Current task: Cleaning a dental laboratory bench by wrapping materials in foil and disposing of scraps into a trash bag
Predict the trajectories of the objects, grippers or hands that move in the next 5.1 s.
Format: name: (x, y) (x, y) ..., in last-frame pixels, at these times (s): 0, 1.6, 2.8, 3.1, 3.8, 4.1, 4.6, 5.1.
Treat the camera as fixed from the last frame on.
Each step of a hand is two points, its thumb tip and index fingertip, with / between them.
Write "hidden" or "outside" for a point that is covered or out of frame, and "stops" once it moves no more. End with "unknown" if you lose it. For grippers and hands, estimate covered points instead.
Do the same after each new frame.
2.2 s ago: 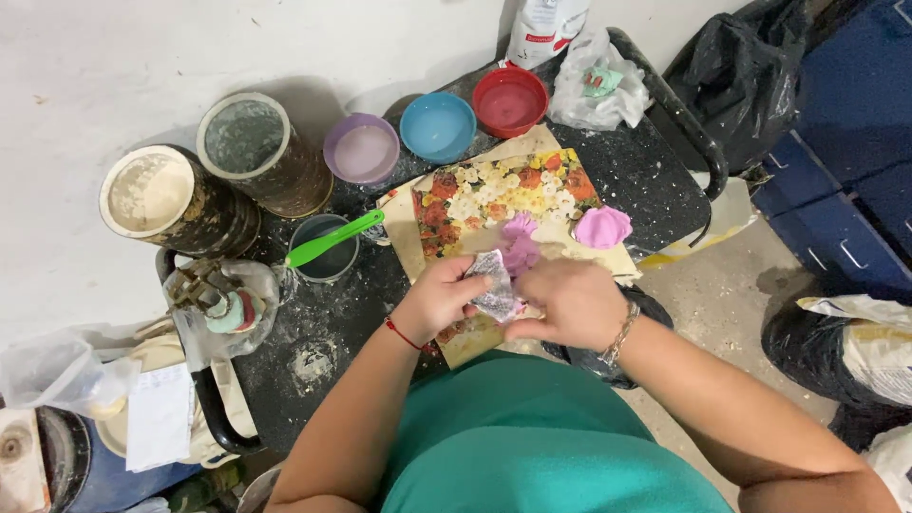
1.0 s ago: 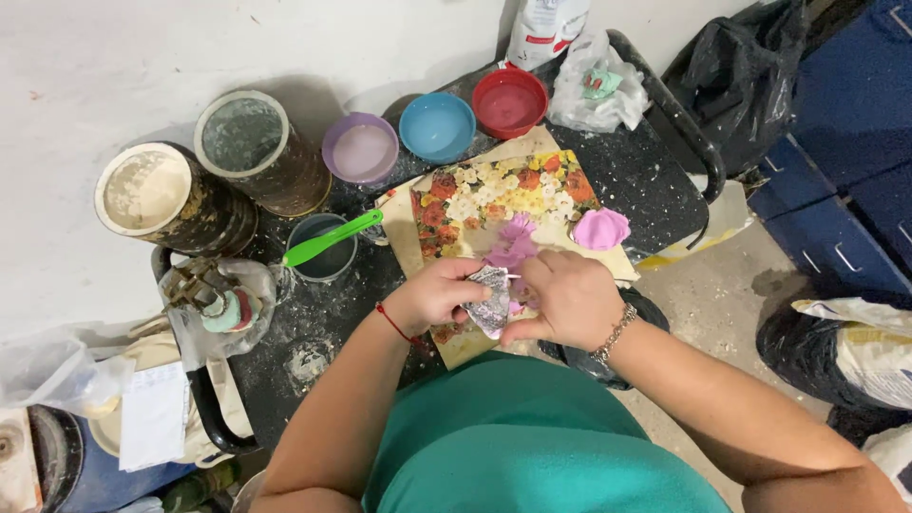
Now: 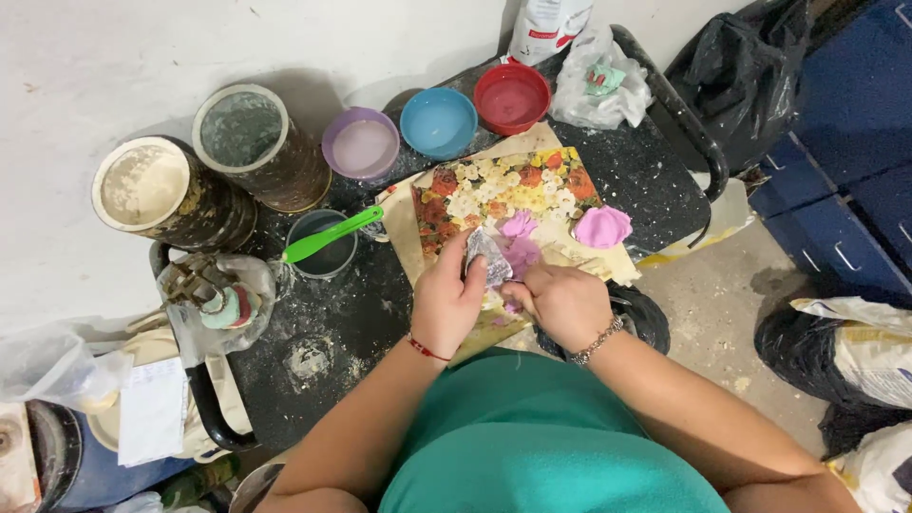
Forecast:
silver metal impression tray: (487, 258) (521, 246) outside hidden hidden hidden hidden hidden
metal impression tray with pink mold: (601, 227) (601, 227) (601, 227) (601, 227) (601, 227) (574, 229) (480, 256) (492, 252)
thin metal knife: hidden hidden outside outside (633, 217) (603, 214) (548, 212) (590, 258)
left hand: (479, 259)/(467, 233) (507, 254)/(503, 236) unknown
right hand: (505, 291)/(535, 294) (519, 288)/(546, 261) outside (888, 256)/(865, 284) (608, 232)/(625, 241) (593, 223)/(596, 217) (539, 235)/(550, 214) (562, 254)/(566, 256)

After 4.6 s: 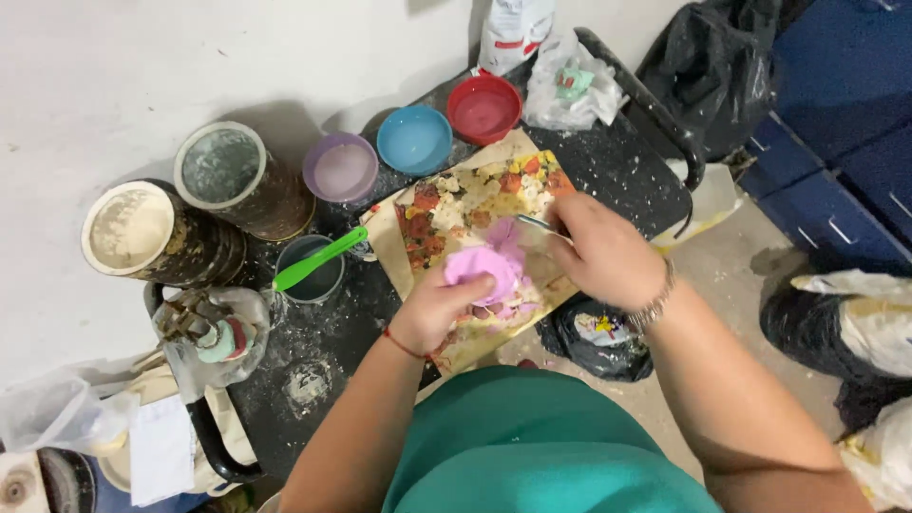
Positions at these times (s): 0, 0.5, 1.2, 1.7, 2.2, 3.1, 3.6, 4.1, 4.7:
metal impression tray with pink mold: (479, 274) (490, 268) (461, 284) (445, 293) (453, 305) (457, 288) (463, 290) (473, 300) (467, 302)
thin metal knife: (542, 225) (587, 267) (556, 319) (538, 338) (552, 323) (559, 334) (561, 339) (558, 345) hidden
left hand: (494, 277)/(494, 266) (483, 249)/(488, 256) (463, 274)/(463, 295) (437, 272)/(463, 291) (457, 299)/(459, 302) (454, 274)/(460, 278) (462, 283)/(462, 279) (477, 300)/(469, 296) (452, 290)/(462, 296)
right hand: (534, 249)/(544, 227) (559, 266)/(564, 267) (503, 300)/(514, 313) (489, 315)/(498, 321) (502, 312)/(511, 316) (517, 313)/(532, 331) (520, 316)/(532, 339) (518, 325)/(521, 340) (475, 322)/(482, 329)

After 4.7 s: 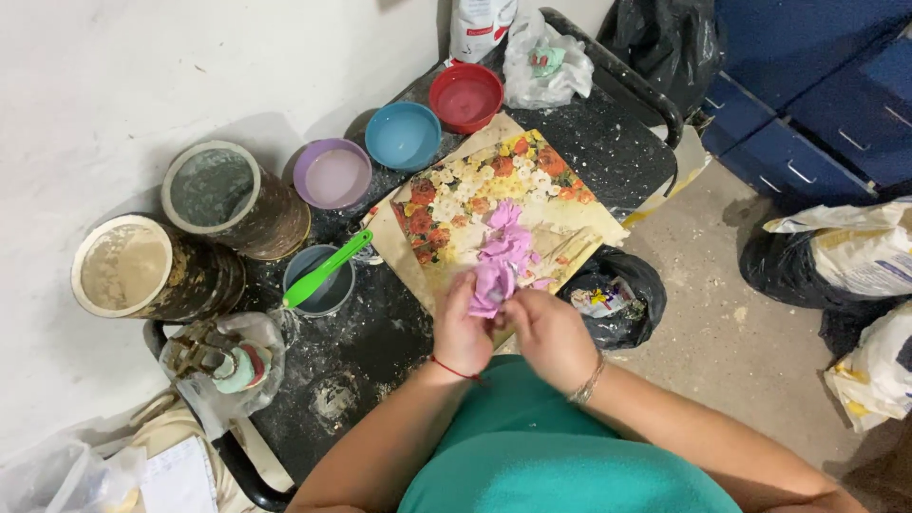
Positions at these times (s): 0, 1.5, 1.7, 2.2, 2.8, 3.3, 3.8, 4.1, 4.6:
metal impression tray with pink mold: (490, 286) (484, 262) (484, 255) (451, 267) (471, 285) (447, 271) (469, 276) (468, 286) (475, 287)
thin metal knife: hidden hidden (515, 258) hidden hidden (511, 249) (492, 259) (491, 269) hidden
left hand: (474, 276)/(484, 282) (465, 244)/(480, 234) (473, 252)/(480, 236) (440, 246)/(466, 244) (466, 250)/(481, 253) (427, 242)/(454, 257) (462, 255)/(473, 266) (465, 261)/(469, 283) (475, 258)/(479, 276)
right hand: (504, 303)/(511, 310) (476, 269)/(491, 262) (479, 269)/(502, 260) (506, 258)/(525, 243) (484, 275)/(471, 255) (505, 261)/(511, 248) (511, 263)/(515, 263) (513, 272)/(514, 274) (514, 281)/(519, 282)

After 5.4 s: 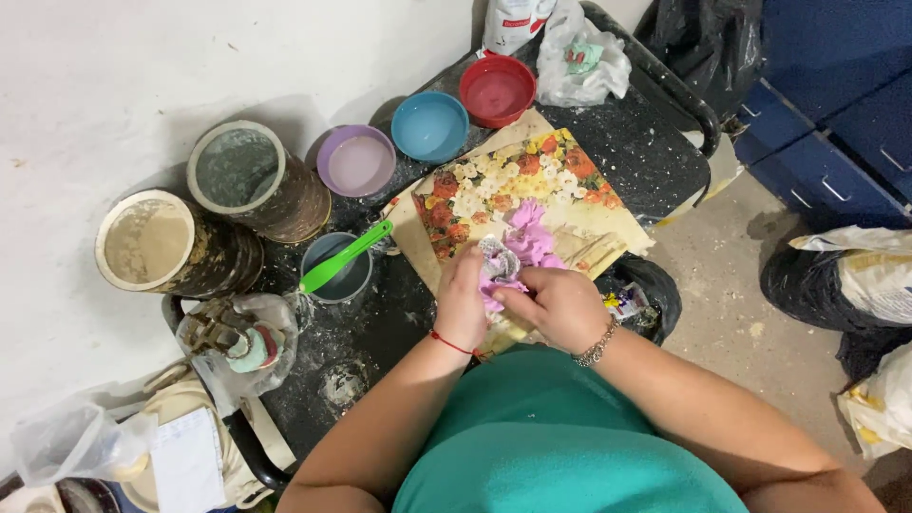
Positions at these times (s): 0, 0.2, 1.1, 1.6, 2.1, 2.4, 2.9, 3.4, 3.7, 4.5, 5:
metal impression tray with pink mold: (497, 271) (504, 268) (469, 250) (479, 252) (499, 256) (494, 259) (477, 244) (485, 256) (505, 260) (475, 248) (518, 271)
left hand: (477, 255)/(488, 246) (482, 248)/(484, 244) (471, 235)/(483, 246) (477, 241)/(487, 242) (502, 254)/(496, 232) (493, 254)/(489, 234) (473, 239)/(470, 227) (482, 247)/(471, 233) (509, 256)/(502, 238) (472, 237)/(467, 231) (499, 275)/(518, 257)
right hand: (501, 295)/(531, 301) (505, 297)/(528, 293) (524, 296)/(531, 287) (525, 265)/(547, 247) (543, 277)/(553, 276) (507, 286)/(535, 293) (500, 286)/(528, 289) (524, 262)/(533, 258) (507, 286)/(544, 260) (515, 285)/(535, 273) (536, 248)/(548, 281)

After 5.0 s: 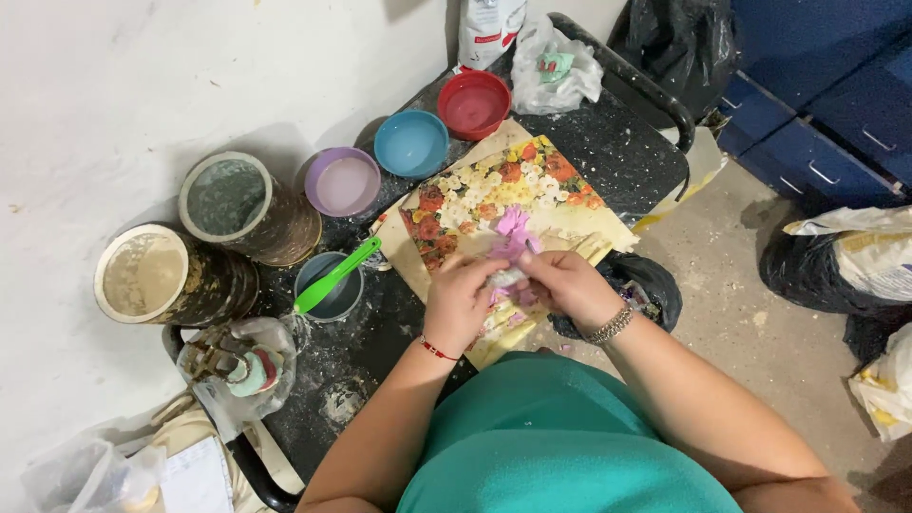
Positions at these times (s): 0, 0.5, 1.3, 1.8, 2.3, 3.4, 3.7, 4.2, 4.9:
metal impression tray with pink mold: (504, 276) (517, 276) (541, 295) outside hidden hidden hidden hidden hidden
thin metal knife: (532, 249) (549, 269) (574, 298) outside (709, 222) (575, 188) stops
pile of pink mold scraps: (514, 245) (514, 245) (514, 245) (514, 245) (514, 245) (487, 284) (477, 272) (569, 195) (724, 295)
left hand: (488, 282)/(504, 263) (497, 279)/(500, 255) (490, 304)/(489, 275) unknown
right hand: (518, 253)/(533, 284) (535, 288)/(533, 298) (572, 307)/(565, 308) outside (716, 219)/(711, 239) (480, 326)/(468, 246) (473, 291)/(469, 254) (529, 217)/(530, 196) (674, 316)/(672, 313)

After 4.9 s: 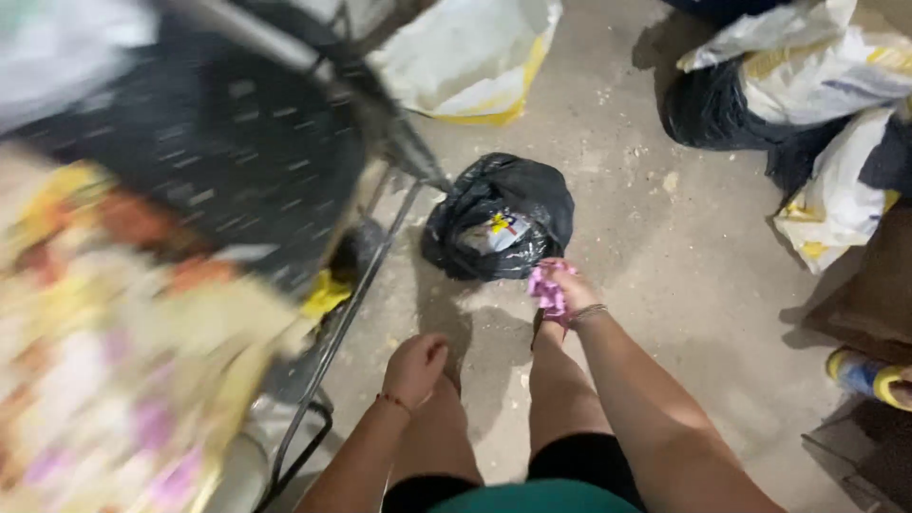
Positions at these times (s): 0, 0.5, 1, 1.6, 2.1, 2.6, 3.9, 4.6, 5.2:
thin metal knife: (213, 232) (213, 232) (213, 232) (213, 232) (213, 232) (213, 232) (213, 232) (164, 154) (125, 164)
pile of pink mold scraps: (549, 289) (518, 239) (510, 218) (510, 218) (510, 218) (510, 218) (510, 218) (510, 218) hidden
floral paper sheets: (114, 356) (114, 356) (114, 356) (114, 356) (114, 356) (114, 356) (114, 356) (115, 362) (271, 444)
small black trash bag: (499, 218) (506, 207) (538, 191) (519, 193) (510, 210) (514, 206) (435, 288) stops
left hand: (446, 349)/(448, 343) (477, 248)/(466, 249) (461, 251)/(461, 237) (458, 260)/(443, 233) (460, 236)/(454, 217) (481, 260)/(479, 258) outside outside outside
right hand: (539, 269)/(540, 261) (509, 213)/(512, 222) (599, 192)/(593, 158) (546, 181)/(565, 158) (551, 241)/(545, 233) (547, 190)/(558, 152) (318, 384)/(299, 381) (223, 167)/(214, 152) (350, 412)/(343, 380)

